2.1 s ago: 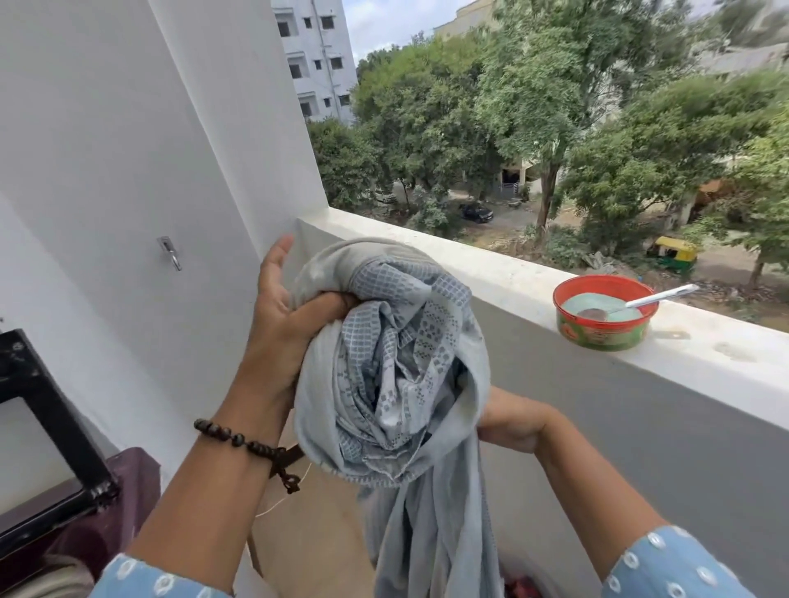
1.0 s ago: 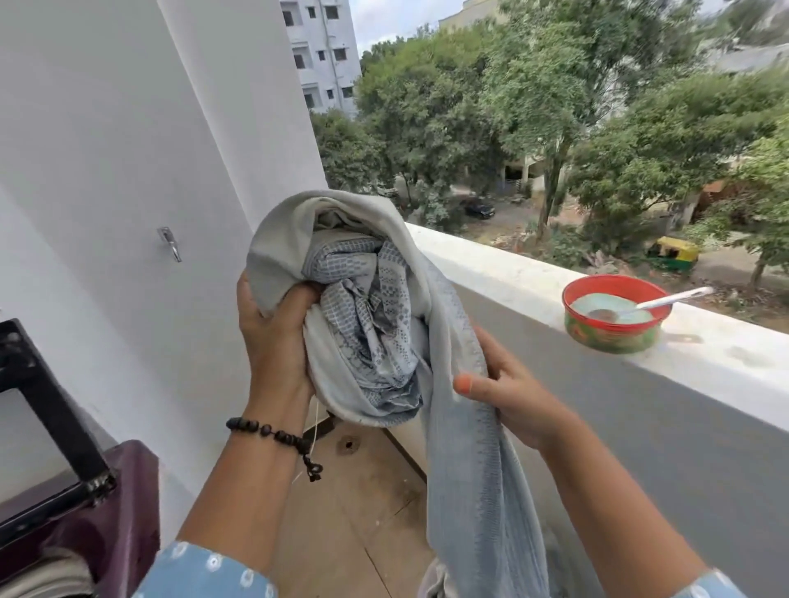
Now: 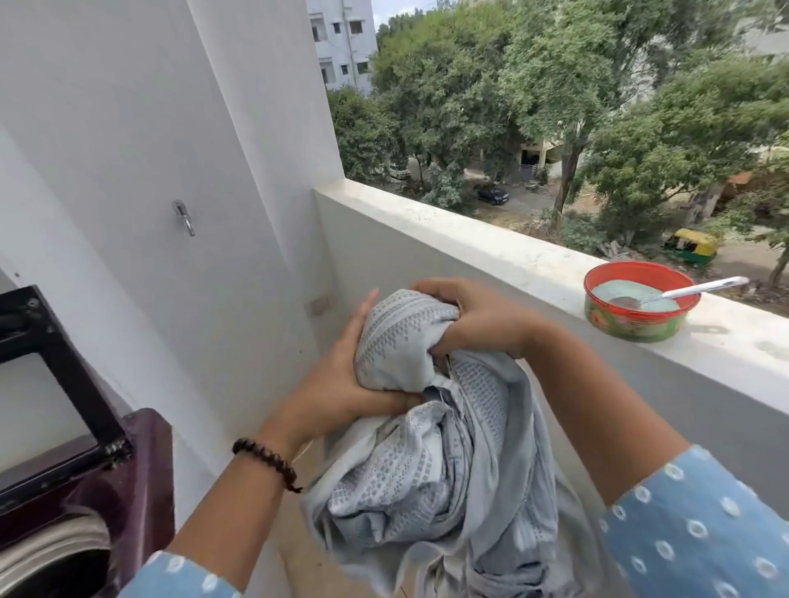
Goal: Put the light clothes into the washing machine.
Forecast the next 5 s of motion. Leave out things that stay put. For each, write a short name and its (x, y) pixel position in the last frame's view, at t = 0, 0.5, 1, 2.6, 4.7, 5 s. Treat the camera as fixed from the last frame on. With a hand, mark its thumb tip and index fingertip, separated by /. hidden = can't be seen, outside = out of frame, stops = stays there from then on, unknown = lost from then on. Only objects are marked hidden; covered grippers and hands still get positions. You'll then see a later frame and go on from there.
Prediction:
light grey patterned sheet: (432, 444) (386, 383) (402, 358) (456, 473) (365, 338) (334, 355)
left hand: (425, 410)/(387, 291) (349, 295)/(331, 258) (341, 322)/(325, 299) (390, 421)/(388, 331) unknown
right hand: (424, 351)/(394, 308) (460, 433)/(441, 392) (468, 242)/(466, 234) (485, 385)/(451, 370) (464, 229)/(431, 226) (455, 333)/(421, 324)

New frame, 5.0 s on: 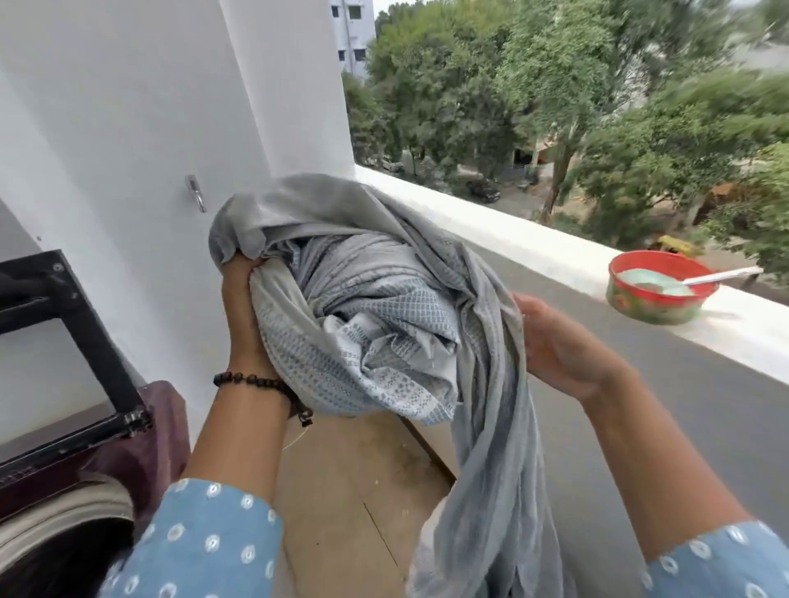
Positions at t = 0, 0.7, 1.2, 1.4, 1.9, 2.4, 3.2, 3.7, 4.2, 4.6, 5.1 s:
light grey patterned sheet: (388, 321) (398, 328) (375, 399) (386, 402) (341, 336) (304, 295) (361, 343) (402, 408) (432, 393) (392, 347) (365, 315)
right hand: (513, 300)/(467, 296) (437, 334)/(435, 312) (400, 335)/(386, 296) (381, 318)/(359, 266) (396, 376)/(408, 322) (479, 290)/(466, 253) (410, 346)/(418, 315) (451, 327)/(420, 309) (475, 324)/(433, 330) (484, 327)/(479, 325) (503, 333)/(450, 308)

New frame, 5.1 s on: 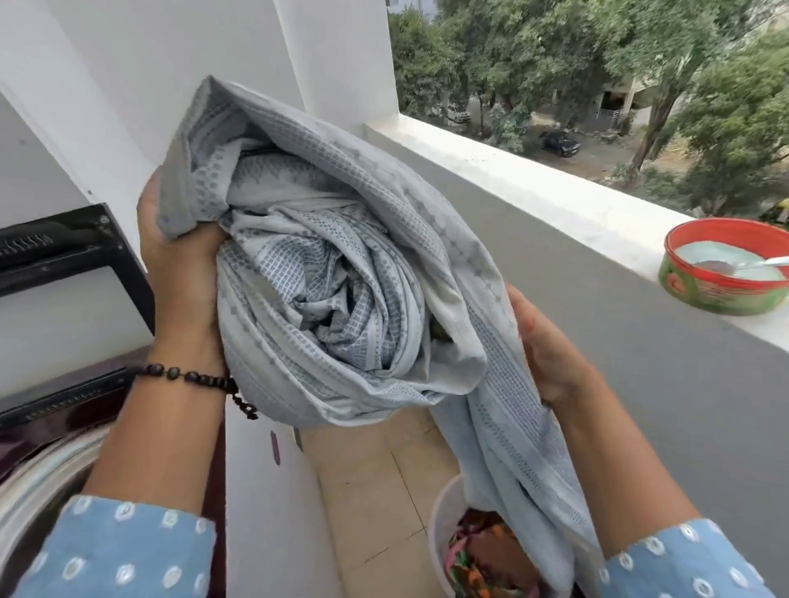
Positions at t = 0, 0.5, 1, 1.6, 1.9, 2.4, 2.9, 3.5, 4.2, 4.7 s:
light grey patterned sheet: (345, 284) (365, 293) (339, 319) (355, 416) (358, 395) (239, 320) (42, 433) (94, 515) (103, 532) (103, 532)
left hand: (231, 201)/(195, 170) (262, 285)/(224, 265) (315, 411)/(301, 373) (315, 367)/(260, 257) (307, 322)/(261, 272) (120, 292)/(75, 278) outside (17, 548)/(2, 530) (45, 501)/(60, 479) (197, 408)/(194, 427)
right hand: (497, 314)/(454, 280) (474, 316)/(398, 306) (405, 285)/(414, 247) (355, 334)/(319, 268) (348, 322)/(330, 243) (332, 351)/(309, 342) (134, 388)/(133, 388) (74, 437)/(86, 435) (102, 468)/(87, 472) (212, 428)/(227, 436)

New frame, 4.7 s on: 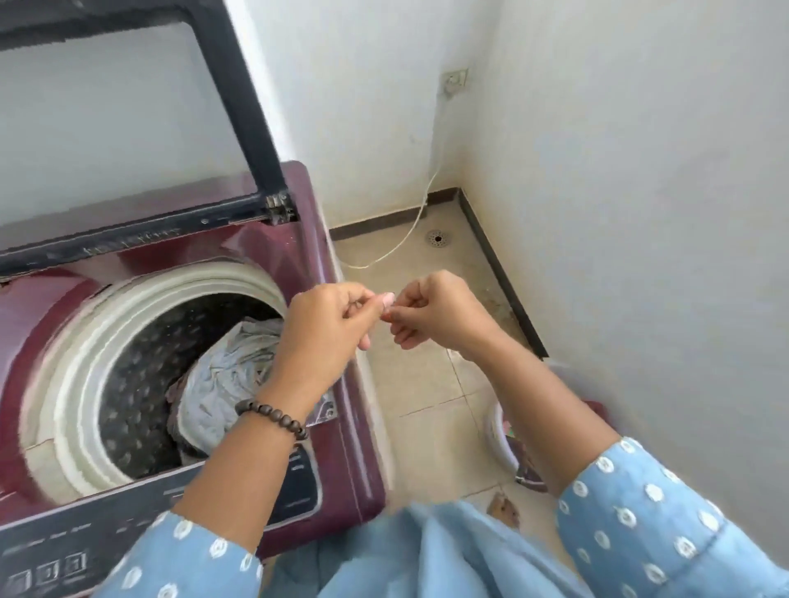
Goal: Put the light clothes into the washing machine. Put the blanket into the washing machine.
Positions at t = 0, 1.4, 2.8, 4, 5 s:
brown and pink floral blanket: (524, 456) (524, 456) (651, 439) (683, 364) outside
left hand: (390, 292)/(387, 316) (539, 470)/(545, 435) (709, 393)/(691, 384) unknown
right hand: (384, 313)/(399, 325) (533, 501)/(531, 462) (736, 407)/(748, 417) (746, 399)/(737, 413) outside

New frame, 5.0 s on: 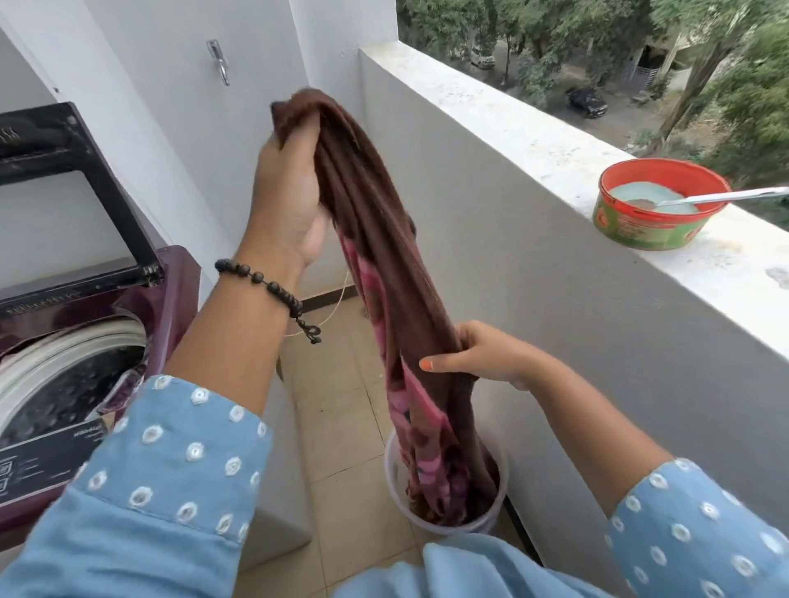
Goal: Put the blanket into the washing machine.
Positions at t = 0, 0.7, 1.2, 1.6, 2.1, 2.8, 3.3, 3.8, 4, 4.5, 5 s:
brown and pink floral blanket: (407, 333) (432, 339) (414, 336) (436, 331) (393, 285) (417, 316) (396, 281) (419, 308) (400, 290) (391, 236) (433, 307)
left hand: (319, 114)/(339, 123) (401, 184)/(408, 184) (369, 200)/(385, 204) (439, 224)/(444, 212) (361, 130)/(366, 119) (425, 234)/(421, 210) (385, 143)/(391, 127) (439, 225)/(430, 200) (392, 168)/(383, 148) (317, 133)/(318, 137) (383, 322)/(312, 182)
right hand: (423, 364)/(423, 363) (421, 233)/(433, 235) (461, 274)/(448, 274) (430, 168)/(424, 151) (450, 336)/(457, 320) (445, 188)/(428, 187) (406, 311)/(421, 242) (437, 200)/(420, 176) (407, 254)/(449, 160) (402, 259)/(409, 223) (403, 242)/(403, 241)

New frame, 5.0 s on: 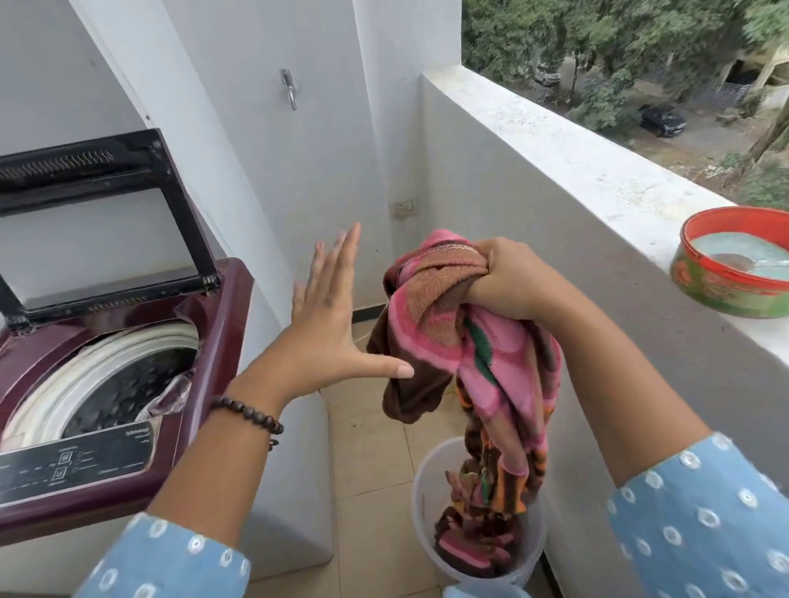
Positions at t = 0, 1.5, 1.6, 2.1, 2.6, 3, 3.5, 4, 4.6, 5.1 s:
brown and pink floral blanket: (475, 351) (407, 275) (410, 270) (443, 298) (458, 353) (416, 250) (399, 229) (424, 254) (455, 359) (416, 253)
left hand: (419, 374)/(358, 222) (327, 173)/(311, 172) (346, 194)/(325, 194) (395, 331)/(311, 257) (449, 338)/(416, 222) (384, 206)/(370, 187) (346, 192)/(334, 192) (396, 261)/(351, 244) (441, 333)/(428, 200) (374, 189)/(320, 121)
right hand: (448, 284)/(447, 284) (451, 294)/(443, 273) (449, 294)/(427, 276) (471, 298)/(475, 239) (455, 299)/(427, 233) (454, 344)/(451, 281) (466, 247)/(457, 216) (464, 280)/(460, 232) (458, 310)/(441, 243) (474, 326)/(468, 296)

